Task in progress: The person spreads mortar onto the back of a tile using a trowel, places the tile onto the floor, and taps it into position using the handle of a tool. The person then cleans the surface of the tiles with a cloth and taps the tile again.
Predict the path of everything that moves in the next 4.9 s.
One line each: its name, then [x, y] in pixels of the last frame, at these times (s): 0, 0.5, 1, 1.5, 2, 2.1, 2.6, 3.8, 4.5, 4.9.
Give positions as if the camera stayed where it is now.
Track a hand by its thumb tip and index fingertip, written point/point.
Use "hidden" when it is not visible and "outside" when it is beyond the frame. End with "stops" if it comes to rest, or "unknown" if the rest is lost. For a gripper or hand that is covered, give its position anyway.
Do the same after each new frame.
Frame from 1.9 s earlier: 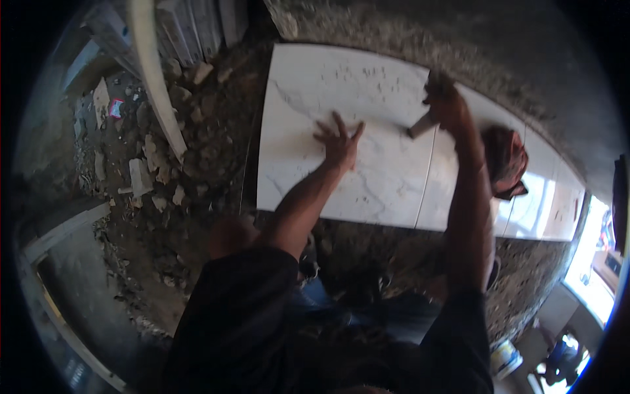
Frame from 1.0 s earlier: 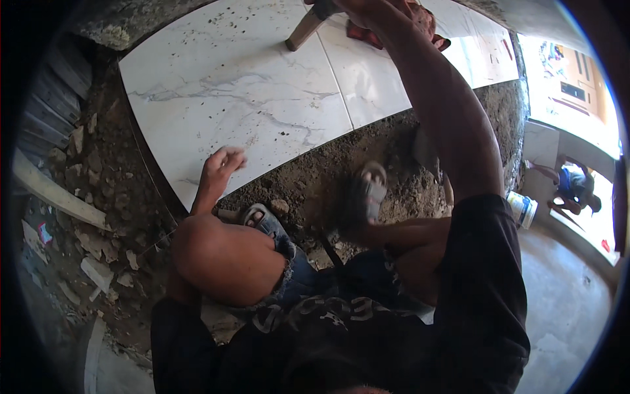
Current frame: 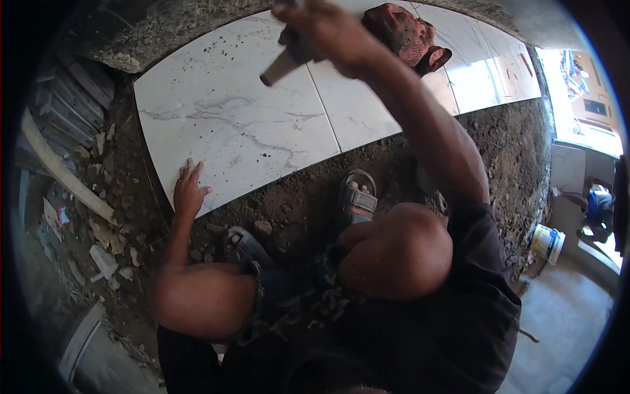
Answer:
hammer with wooden handle: [289, 59] [250, 98] [243, 101] [350, 84] [340, 66] stops
left hand: [208, 191]/[201, 162] [216, 187]/[206, 161] [196, 156]/[187, 145] [201, 160]/[189, 142] [213, 109]/[204, 109] [249, 86]/[243, 77] [308, 74]/[298, 54] [303, 74]/[303, 57] [234, 255]/[229, 252] [357, 327]/[348, 321]
right hand: [275, 19]/[277, 23] [242, 60]/[248, 59] [233, 79]/[239, 69] [402, 87]/[391, 78] [376, 71]/[384, 78] [376, 72]/[384, 79] [462, 63]/[461, 65] [520, 238]/[521, 237] [471, 321]/[462, 320] [489, 315]/[481, 316]

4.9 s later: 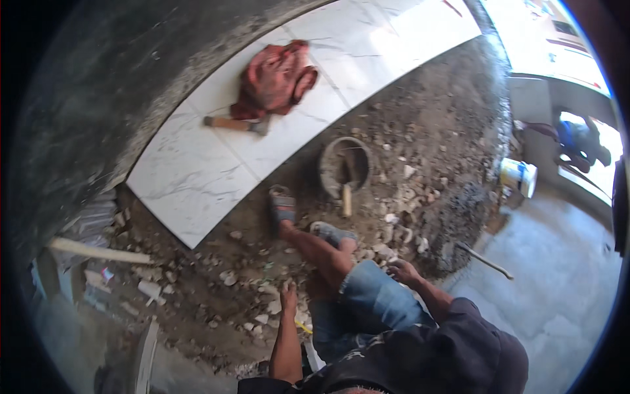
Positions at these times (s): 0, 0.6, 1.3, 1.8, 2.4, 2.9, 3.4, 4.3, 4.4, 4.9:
left hand: [290, 284]/[288, 281] [305, 297]/[300, 292] [348, 90]/[339, 78] [327, 66]/[316, 41] [329, 63]/[318, 39] [335, 64]/[323, 40] [333, 67]/[320, 42] [336, 65]/[322, 41] [339, 63]/[325, 39] [337, 60]/[325, 40]
right hand: [387, 268]/[384, 267] [454, 181]/[454, 180] [407, 62]/[406, 63] [410, 67]/[408, 69] [411, 50]/[413, 53] outside/[373, 1] [362, 8]/[361, 6] [364, 6]/[367, 8] [366, 2]/[369, 4] [413, 30]/[409, 30]

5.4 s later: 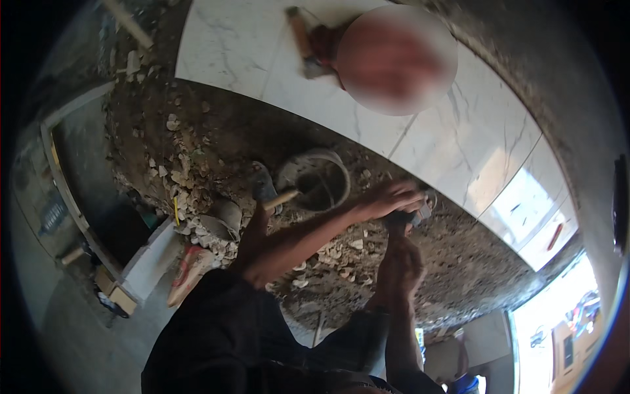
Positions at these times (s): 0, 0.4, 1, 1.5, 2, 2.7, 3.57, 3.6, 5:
thin spacer nail: hidden hidden hidden hidden hidden hidden [206, 46] [205, 44] outside
left hand: [417, 193]/[414, 201] [178, 232]/[189, 216] [165, 247]/[170, 247] [131, 145]/[139, 149] [156, 117]/[165, 115] [141, 72]/[146, 70] [208, 39]/[212, 37] [209, 37]/[212, 33] [198, 60]/[187, 43]
right hand: [401, 250]/[400, 242] [202, 242]/[203, 234] [223, 148]/[231, 148] [271, 102]/[274, 105] [270, 100]/[273, 104] [272, 110]/[275, 109] [213, 49]/[216, 46] [219, 48]/[221, 45] outside

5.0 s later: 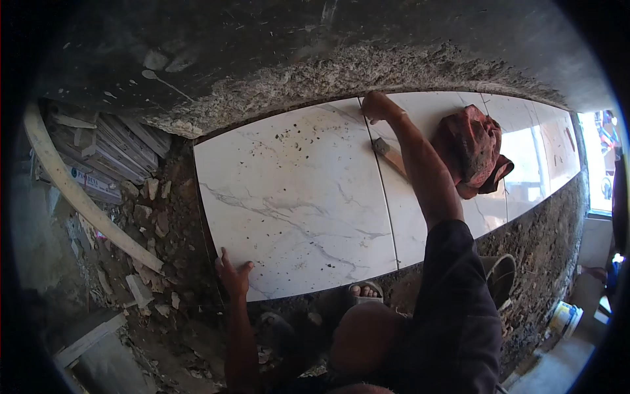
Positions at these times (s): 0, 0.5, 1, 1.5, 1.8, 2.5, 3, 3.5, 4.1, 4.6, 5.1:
hammer with wooden handle: [393, 160] [393, 160] [416, 195] [470, 255] [493, 359] [175, 167] [248, 166] [255, 156] [229, 169] [158, 177] [112, 205]
left hand: [254, 264]/[223, 246] [251, 263]/[221, 242] [252, 256]/[222, 227] [245, 253]/[218, 223] [269, 246]/[256, 208] [281, 218]/[266, 176] unknown
right hand: [365, 109]/[368, 108] [401, 143]/[403, 139] [426, 192]/[432, 175] [426, 200]/[434, 188] [478, 254]/[461, 224] [293, 64]/[294, 34] [313, 58]/[317, 39] [315, 75]/[320, 55] [306, 82]/[308, 64] [249, 97]/[240, 74] [179, 135]/[173, 116]

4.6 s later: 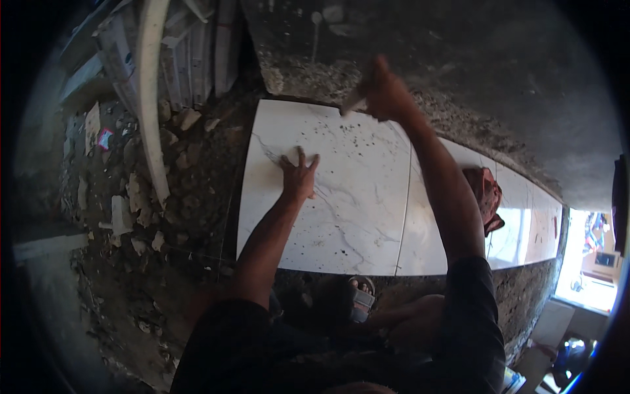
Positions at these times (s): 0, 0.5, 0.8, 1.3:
hammer with wooden handle: [359, 96] [298, 82] [283, 91] [314, 90]
left hand: [311, 197]/[317, 155] [315, 191]/[319, 152] [318, 183]/[323, 155] [316, 190]/[320, 156]
right hand: [364, 87]/[364, 67] [293, 80]/[295, 62] [285, 84]/[286, 67] [326, 80]/[329, 67]

